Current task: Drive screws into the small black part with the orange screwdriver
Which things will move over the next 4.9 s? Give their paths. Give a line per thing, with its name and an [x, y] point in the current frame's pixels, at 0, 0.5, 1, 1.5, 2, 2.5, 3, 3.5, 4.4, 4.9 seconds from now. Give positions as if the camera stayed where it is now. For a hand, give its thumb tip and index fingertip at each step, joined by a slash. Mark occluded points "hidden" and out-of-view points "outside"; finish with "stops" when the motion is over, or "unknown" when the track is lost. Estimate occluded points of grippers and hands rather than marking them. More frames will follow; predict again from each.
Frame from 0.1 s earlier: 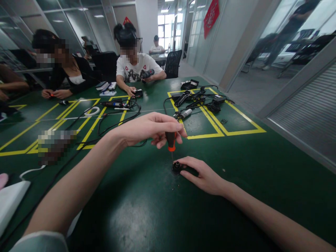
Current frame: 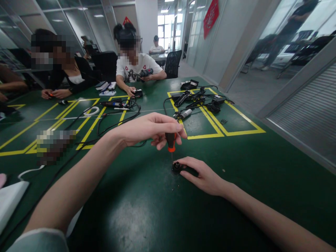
orange and black screwdriver: [171, 141] [172, 140] [178, 149] [177, 148] [176, 148] [175, 147] [172, 146] [168, 144] stops
small black part: [180, 168] [180, 168] [179, 166] [185, 168] [189, 172] [183, 170] [181, 168] [179, 167] stops
left hand: [189, 131]/[182, 142] [185, 125]/[182, 142] [205, 142]/[185, 148] [198, 135]/[190, 145] [181, 147]/[182, 144] [178, 147]/[184, 148] [177, 149]/[185, 144] [172, 149]/[185, 142] [173, 149]/[187, 142] [173, 147]/[189, 139]
right hand: [180, 172]/[173, 167] [180, 172]/[173, 167] [180, 171]/[174, 165] [181, 172]/[174, 166] [181, 173]/[175, 168] [179, 174]/[174, 167] [179, 172]/[174, 167] [179, 172]/[174, 166] [179, 173]/[173, 166] [179, 175]/[170, 158]

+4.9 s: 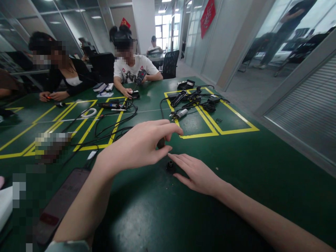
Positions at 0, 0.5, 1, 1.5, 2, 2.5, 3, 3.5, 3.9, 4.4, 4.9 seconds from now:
orange and black screwdriver: [161, 143] [161, 143] [161, 146] [162, 145] [164, 139] [166, 140] [165, 136] [164, 137] [162, 138] [160, 139] [163, 140]
small black part: [173, 167] [173, 167] [172, 168] [173, 169] [174, 161] [173, 161] stops
left hand: [165, 147]/[181, 139] [168, 147]/[181, 137] [166, 149]/[182, 140] [166, 148]/[183, 139] [169, 140]/[182, 135] [168, 139]/[180, 136] [168, 139]/[177, 137] [168, 140]/[175, 138] [166, 141]/[177, 135] [162, 140]/[176, 134] [166, 139]/[180, 136]
right hand: [174, 174]/[165, 158] [179, 171]/[168, 159] [179, 172]/[167, 163] [175, 174]/[166, 164] [173, 166]/[168, 152] [173, 166]/[172, 163] [175, 165]/[169, 158] [176, 163]/[172, 163] [174, 166]/[168, 159] stops

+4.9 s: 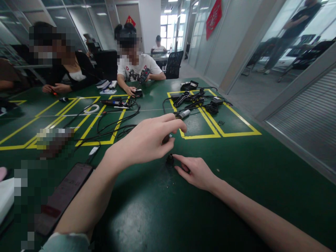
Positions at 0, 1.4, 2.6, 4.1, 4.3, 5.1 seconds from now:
left hand: [170, 138]/[183, 136] [173, 141]/[184, 135] [171, 138]/[185, 134] [172, 141]/[185, 138] [179, 146]/[180, 145] [177, 138]/[182, 140]

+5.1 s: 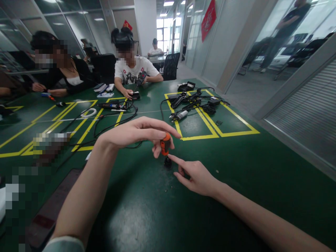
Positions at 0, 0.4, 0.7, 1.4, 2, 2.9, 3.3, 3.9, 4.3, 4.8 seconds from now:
orange and black screwdriver: [165, 145] [162, 141] [163, 138] [163, 142] [165, 140] [166, 138] [164, 139] [165, 139] [162, 140] [163, 138]
left hand: [172, 141]/[177, 142] [169, 135]/[162, 131] [169, 123]/[172, 131] [174, 136]/[169, 135] [168, 130]/[173, 134] [173, 125]/[172, 129] [175, 129]/[170, 133] [173, 125]/[171, 135] [174, 130]/[176, 129] [170, 125]/[172, 134]

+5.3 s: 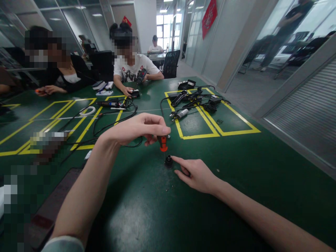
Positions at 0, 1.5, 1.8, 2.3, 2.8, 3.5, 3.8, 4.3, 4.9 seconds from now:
left hand: [175, 136]/[163, 138] [162, 127]/[171, 129] [160, 129]/[172, 131] [164, 131]/[172, 132] [165, 132]/[170, 131] [168, 126]/[169, 128] [167, 128]/[168, 128] [166, 128]/[172, 129] [171, 121]/[170, 125]

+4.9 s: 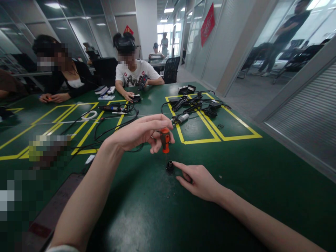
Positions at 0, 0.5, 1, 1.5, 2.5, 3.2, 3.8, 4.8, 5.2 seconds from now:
left hand: [173, 127]/[172, 130] [176, 130]/[170, 137] [176, 129]/[173, 140] [170, 135]/[176, 139] [171, 129]/[173, 137] [174, 129]/[173, 137] [174, 128]/[174, 137] [176, 128]/[171, 133] [175, 129]/[170, 133]

